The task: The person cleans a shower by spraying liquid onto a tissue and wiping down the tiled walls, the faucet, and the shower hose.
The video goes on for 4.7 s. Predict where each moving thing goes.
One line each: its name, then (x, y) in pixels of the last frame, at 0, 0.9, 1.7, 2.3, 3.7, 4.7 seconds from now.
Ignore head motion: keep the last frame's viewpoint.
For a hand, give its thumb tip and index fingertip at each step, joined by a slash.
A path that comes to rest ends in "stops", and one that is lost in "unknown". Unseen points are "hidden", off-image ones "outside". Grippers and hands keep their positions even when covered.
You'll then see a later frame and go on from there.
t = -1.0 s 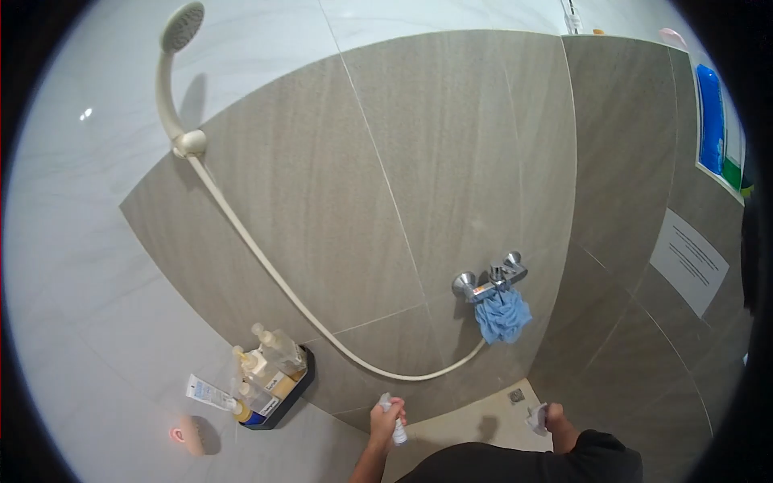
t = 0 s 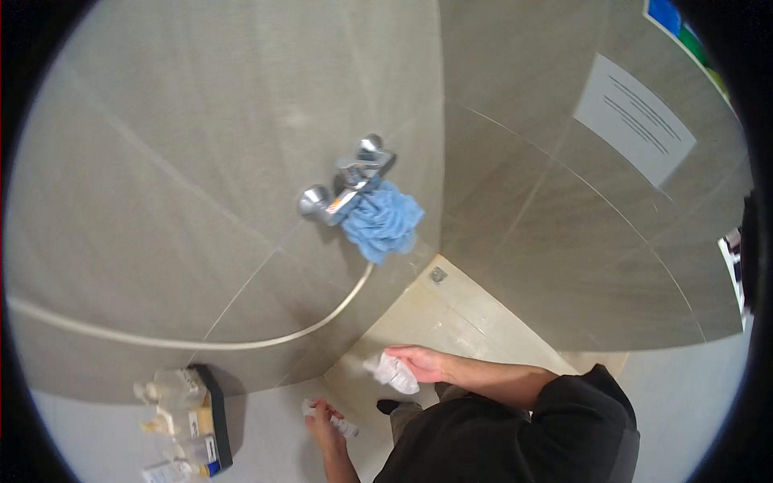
white tissue: (393, 372) (257, 329) (235, 274) (85, 260) (24, 297) (70, 220)
small white spray bottle: (333, 420) (338, 445) (330, 432) (337, 436) (330, 424) (339, 430)
left hand: (323, 400)/(322, 401) (326, 429)/(328, 428) (318, 416)/(320, 414) (325, 421)/(327, 420) (334, 420)/(329, 413) (330, 417)/(334, 416)
right hand: (387, 351)/(376, 359) (268, 339)/(259, 326) (241, 301)/(228, 282) (118, 303)/(88, 297) (43, 301)/(27, 312) (97, 244)/(77, 220)

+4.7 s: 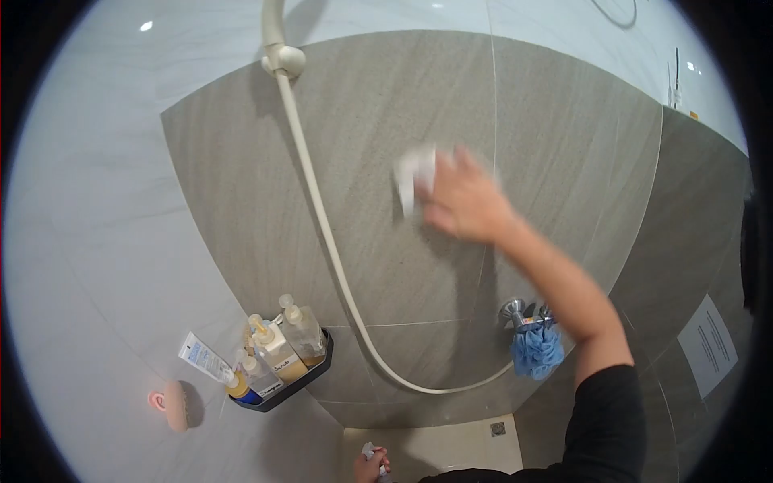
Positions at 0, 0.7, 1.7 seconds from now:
white tissue: (420, 176) (436, 237) (509, 3)
small white spray bottle: (376, 462) (396, 452) (391, 429)
left hand: (382, 449)/(382, 451) (405, 436)/(405, 437) (402, 425)/(403, 425)
right hand: (429, 211)/(421, 182) (433, 275)/(430, 246) (457, 8)/outside

